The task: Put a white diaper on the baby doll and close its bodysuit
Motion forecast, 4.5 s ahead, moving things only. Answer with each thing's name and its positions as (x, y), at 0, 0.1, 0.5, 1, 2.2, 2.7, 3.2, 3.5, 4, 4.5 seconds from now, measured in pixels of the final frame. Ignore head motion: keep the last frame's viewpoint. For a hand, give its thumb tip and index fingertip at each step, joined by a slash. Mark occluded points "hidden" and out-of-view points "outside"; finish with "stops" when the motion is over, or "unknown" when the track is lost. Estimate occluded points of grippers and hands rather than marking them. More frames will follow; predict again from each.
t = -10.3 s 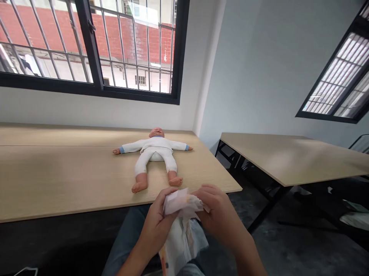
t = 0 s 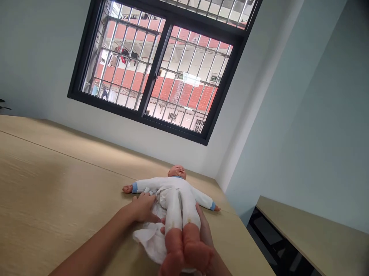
white diaper: (153, 234) (150, 232) (149, 231) hidden (169, 248) (164, 248) (159, 248) stops

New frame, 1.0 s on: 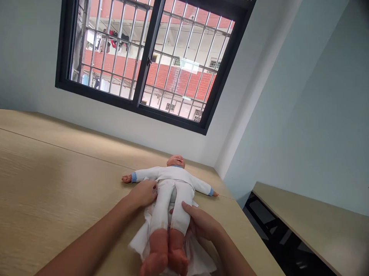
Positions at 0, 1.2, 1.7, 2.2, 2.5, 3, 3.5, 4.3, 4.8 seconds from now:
white diaper: hidden (170, 230) (166, 230) (160, 230) (160, 230) (163, 231) (163, 231) (160, 231) (159, 231)

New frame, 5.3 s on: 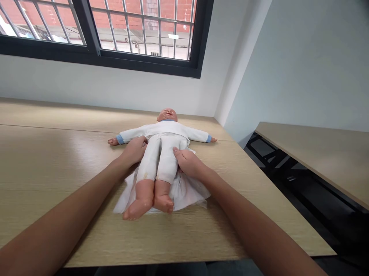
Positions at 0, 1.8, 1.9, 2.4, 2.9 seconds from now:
white diaper: (159, 179) (160, 179) (160, 179) (164, 176) (166, 178)
left hand: (151, 144)/(150, 145) (152, 145)/(151, 145) (151, 144)/(150, 145) (137, 148)/(140, 145) (141, 143)/(141, 142)
right hand: (172, 147)/(172, 163) (174, 148)/(178, 167) (174, 147)/(179, 166) (180, 146)/(184, 162) (190, 150)/(193, 150)

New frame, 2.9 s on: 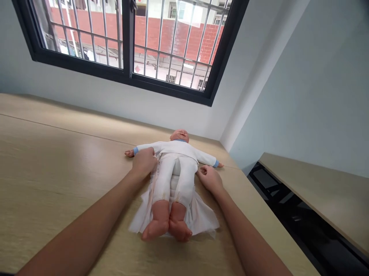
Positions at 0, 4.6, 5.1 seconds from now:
white diaper: (173, 198) hidden (169, 168)
right hand: (198, 172)/(201, 172) (173, 240)/(191, 197) (185, 159)/(184, 164)

